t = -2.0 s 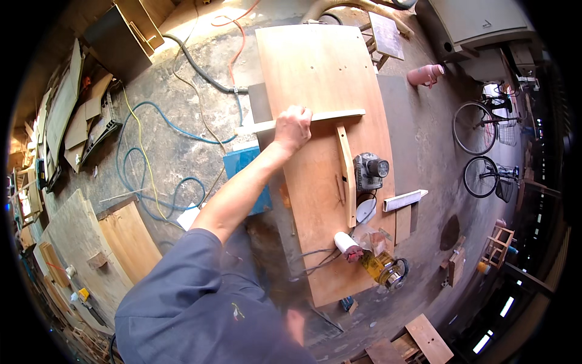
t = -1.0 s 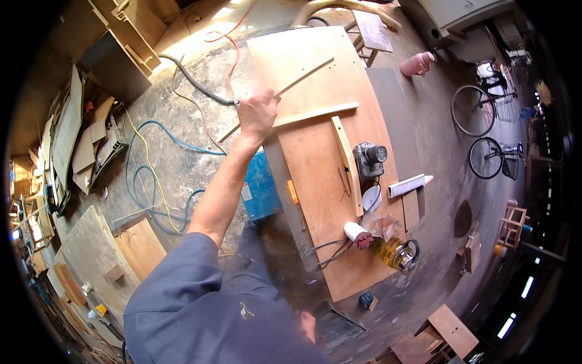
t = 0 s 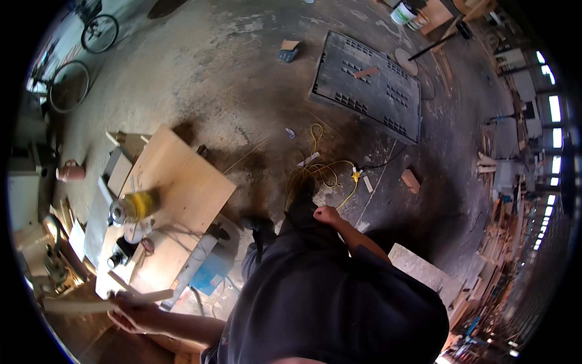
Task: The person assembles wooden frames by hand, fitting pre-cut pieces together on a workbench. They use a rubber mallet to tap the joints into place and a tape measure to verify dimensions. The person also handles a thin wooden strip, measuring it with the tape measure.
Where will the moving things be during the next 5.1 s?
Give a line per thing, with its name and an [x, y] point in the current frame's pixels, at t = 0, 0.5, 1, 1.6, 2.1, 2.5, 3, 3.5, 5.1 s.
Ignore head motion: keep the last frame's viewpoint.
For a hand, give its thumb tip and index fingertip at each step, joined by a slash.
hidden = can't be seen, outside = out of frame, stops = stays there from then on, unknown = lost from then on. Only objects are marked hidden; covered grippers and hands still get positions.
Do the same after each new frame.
pale thin wooden strip: [111, 305] [306, 106] [320, 64] [328, 65] [334, 71] [348, 59] [396, 31] [425, 18] [430, 22]
reddish-brown wooden strip: [366, 72] [366, 72] [366, 72] [366, 72] [365, 76] [368, 66] [409, 33] [433, 15] [435, 18]
black and green tape measure: [329, 206] [353, 203] [366, 163] [360, 115] [356, 90] [369, 82] [396, 46] hidden hidden
left hand: [114, 302]/[112, 295] [305, 101]/[306, 101] [321, 62]/[321, 64] [332, 68]/[331, 68] [337, 73]/[336, 73] [351, 60]/[350, 61] [396, 34]/[395, 29] [423, 20]/[425, 14] [428, 25]/[430, 17]
right hand: [314, 213]/[315, 214] [351, 191]/[348, 192] [364, 154]/[363, 158] [356, 85]/[361, 93] [356, 81]/[361, 87] [365, 76]/[363, 78] [390, 43]/[389, 41] [414, 23]/[413, 21] [418, 28]/[415, 24]

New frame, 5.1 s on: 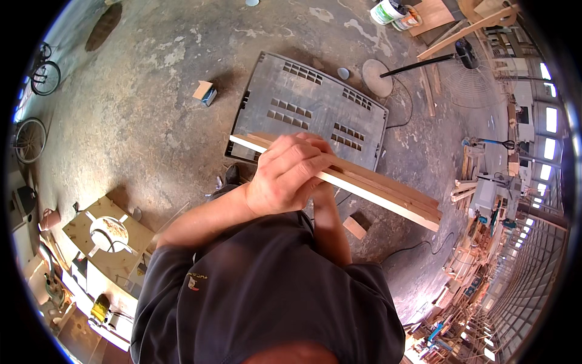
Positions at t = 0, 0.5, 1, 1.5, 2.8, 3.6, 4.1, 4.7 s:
pale thin wooden strip: [326, 174] [334, 182] [384, 237] [389, 298] [406, 325] [384, 347] [381, 348] [393, 335]
reddish-brown wooden strip: [344, 167] [346, 179] [390, 243] [384, 302] [401, 326] [379, 347] [364, 346] [334, 344]
black and green tape measure: hidden hidden hidden hidden hidden hidden [370, 338] [330, 345]
left hand: [321, 175]/[328, 161] [329, 183]/[333, 172] [381, 227]/[386, 223] [395, 291]/[397, 289] [404, 323]/[408, 326] [383, 346]/[384, 348] [383, 346]/[384, 346] [394, 335]/[393, 336]
right hand: [302, 166]/[305, 147] [296, 172]/[301, 160] [350, 206]/[358, 203] [383, 267]/[387, 265] [397, 313]/[398, 313] [381, 333]/[380, 333] [371, 339]/[369, 338] [333, 347]/[329, 347]

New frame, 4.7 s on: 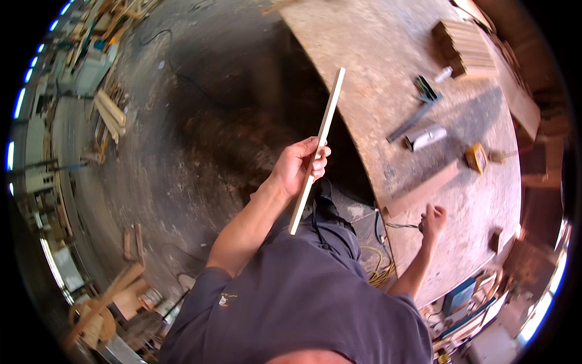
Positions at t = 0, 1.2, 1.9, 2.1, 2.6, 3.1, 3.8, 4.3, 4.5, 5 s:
pale thin wooden strip: [319, 150] [128, 147] [92, 115] [92, 115] [97, 112] [99, 111] [101, 110] stops
black and green tape measure: [423, 227] [200, 130] [102, 104] [101, 103] [111, 103] [115, 103] [116, 102] [115, 100] stops
left hand: [316, 141]/[323, 143] [123, 143]/[134, 137] [84, 113]/[94, 107] [83, 112]/[95, 106] [89, 106]/[101, 102] [91, 105]/[103, 101] [93, 104]/[105, 100] stops
right hand: [429, 203]/[432, 203] [194, 127]/[195, 129] [97, 106]/[96, 109] [97, 104]/[93, 106] [110, 101]/[103, 102] [113, 101]/[106, 101] [115, 99]/[108, 99] [114, 98]/[107, 97] stops

